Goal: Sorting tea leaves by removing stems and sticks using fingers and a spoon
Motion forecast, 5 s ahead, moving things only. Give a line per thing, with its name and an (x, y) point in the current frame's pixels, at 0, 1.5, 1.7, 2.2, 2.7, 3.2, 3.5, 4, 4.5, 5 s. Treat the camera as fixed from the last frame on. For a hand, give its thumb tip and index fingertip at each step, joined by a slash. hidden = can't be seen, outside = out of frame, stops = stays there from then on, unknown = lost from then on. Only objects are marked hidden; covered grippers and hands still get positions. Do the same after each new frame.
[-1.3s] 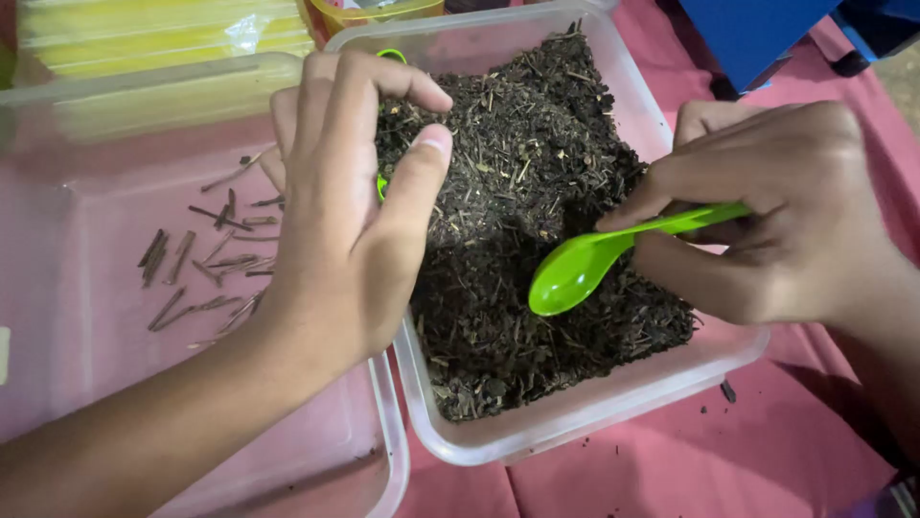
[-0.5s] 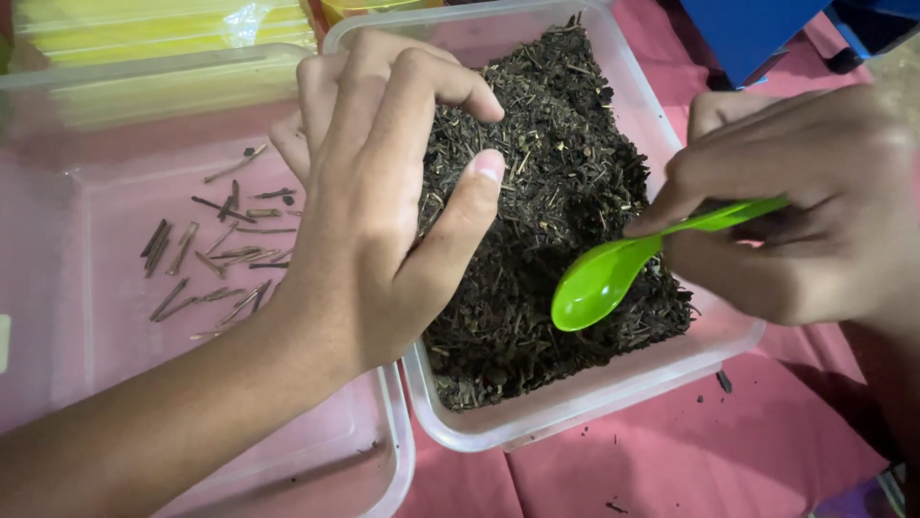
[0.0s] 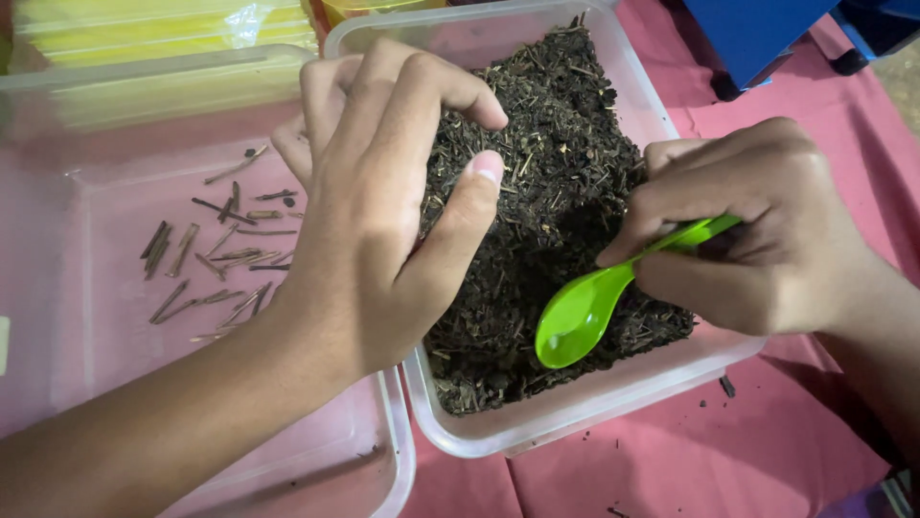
green plastic spoon: (624, 272) (599, 301) (608, 295) (611, 279) (626, 309) (624, 296) (572, 236) (484, 279) (560, 227) (555, 191)
left hand: (482, 171)/(492, 135) (479, 162)/(491, 135) (481, 165)/(493, 130) (481, 166)/(493, 134) (482, 168)/(493, 132) (483, 166)/(497, 127) (484, 164)/(497, 131) (403, 117)/(413, 58) (418, 119)/(444, 78) (434, 125)/(449, 89)
right hand: (644, 249)/(609, 268) (599, 261)/(592, 287) (608, 274)/(602, 289) (626, 239)/(615, 276) (615, 288)/(609, 296) (622, 281)/(617, 290) (608, 230)/(574, 229) (547, 287)/(500, 266) (644, 206)/(582, 216) (611, 179)/(549, 176)

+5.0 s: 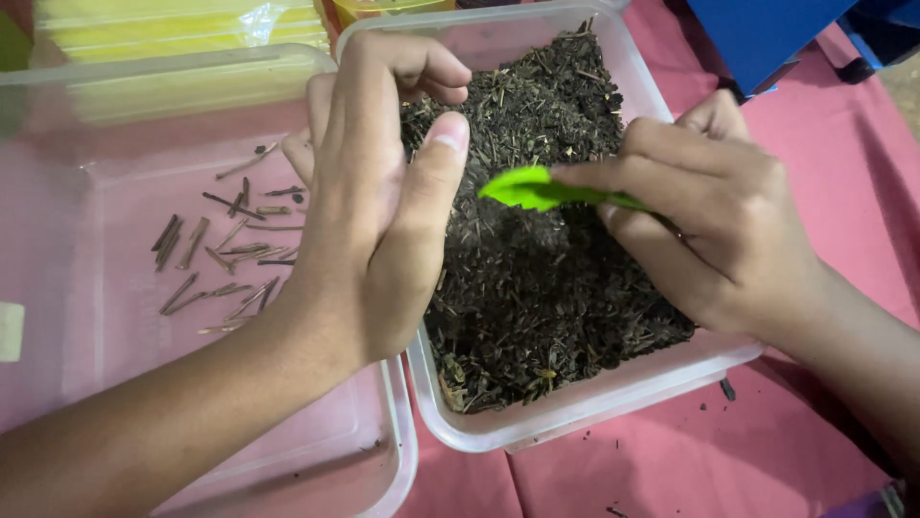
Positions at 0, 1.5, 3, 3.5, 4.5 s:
green plastic spoon: (563, 190) (573, 206) (586, 212) (591, 239) (591, 239)
left hand: (449, 123)/(462, 89) (457, 135)/(481, 118) (521, 171)/(488, 184) (547, 188)/(513, 200) (569, 214)/(544, 213)
right hand: (617, 181)/(557, 176) (590, 170)/(573, 183) (605, 182)/(607, 189) (618, 206)/(648, 207) (583, 198)/(607, 195)

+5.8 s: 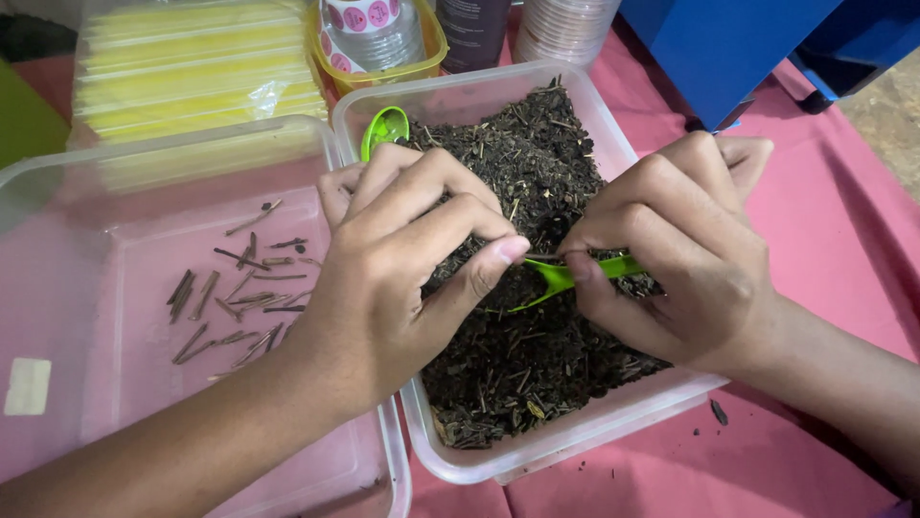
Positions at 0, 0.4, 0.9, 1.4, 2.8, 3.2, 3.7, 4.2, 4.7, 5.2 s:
right hand: (574, 236)/(577, 247) (567, 235)/(573, 243) (554, 232)/(575, 235) (566, 238)/(572, 228) (538, 248)/(549, 245) (543, 249)/(553, 247) (542, 245)/(552, 247) (547, 240)/(548, 235) (552, 236)/(554, 238) (546, 247)/(558, 246)

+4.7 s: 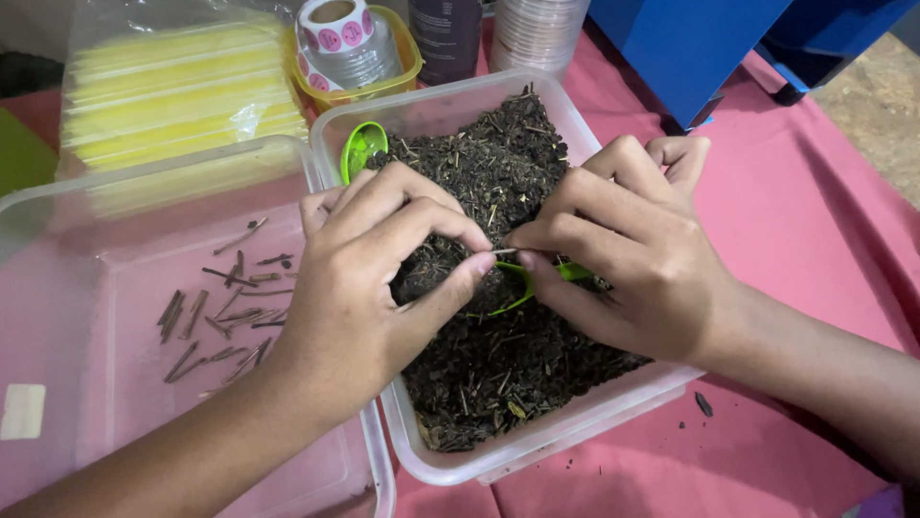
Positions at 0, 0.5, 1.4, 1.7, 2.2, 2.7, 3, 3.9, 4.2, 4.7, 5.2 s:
thin brown tea stem: (503, 250) (508, 254) (505, 256) (506, 260) (503, 256) (506, 246) (508, 253) (458, 213) (467, 224) (492, 240) (503, 261)
left hand: (493, 260)/(483, 255) (488, 254)/(486, 250) (490, 263)/(490, 256) (494, 259)/(490, 261) (494, 265)/(489, 255) (481, 250)/(483, 257) (491, 264)/(486, 266) (445, 208)/(445, 216) (461, 226)/(453, 229) (479, 253)/(469, 247) (493, 271)/(489, 264)
right hand: (518, 242)/(521, 244) (513, 253)/(525, 251) (511, 247)/(540, 250) (510, 251)/(533, 250) (512, 245)/(527, 253) (520, 244)/(523, 244) (521, 237)/(527, 238) (511, 241)/(517, 236) (513, 240)/(516, 223) (506, 253)/(497, 214) (499, 264)/(513, 253)

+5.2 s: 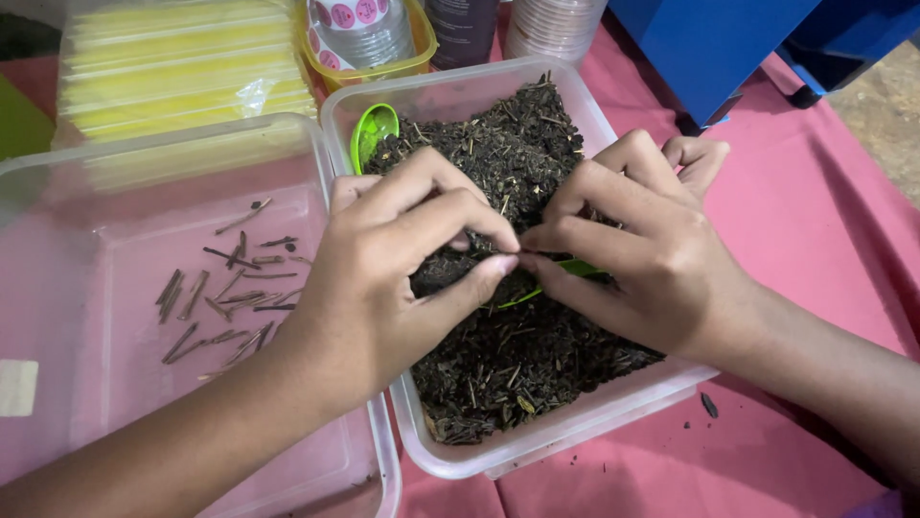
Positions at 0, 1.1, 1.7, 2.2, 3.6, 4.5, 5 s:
right hand: (515, 255)/(531, 244) (514, 264)/(544, 269) (528, 257)/(546, 258) (543, 226)/(556, 225) (543, 244)/(551, 246) (562, 242)/(550, 250) (558, 244)/(551, 255)

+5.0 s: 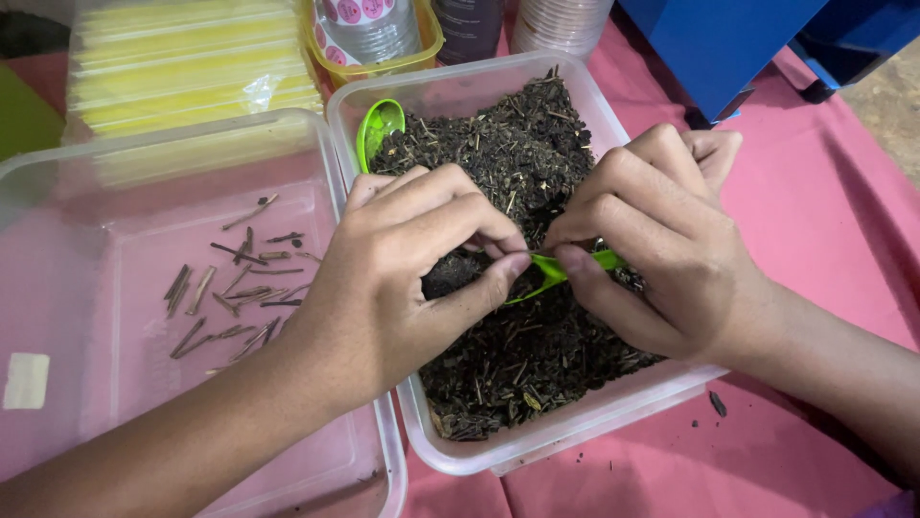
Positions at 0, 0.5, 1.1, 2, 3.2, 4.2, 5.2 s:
left hand: (524, 261)/(515, 255) (522, 271)/(511, 257) (519, 257)/(509, 259) (529, 255)/(510, 254) (529, 264)/(509, 267) (519, 276)/(510, 264) (247, 239)/(275, 178)
right hand: (563, 238)/(557, 248) (545, 231)/(555, 234) (540, 244)/(550, 233) (535, 244)/(553, 239) (536, 246)/(549, 239) (533, 255)/(554, 252) (560, 259)/(543, 237)

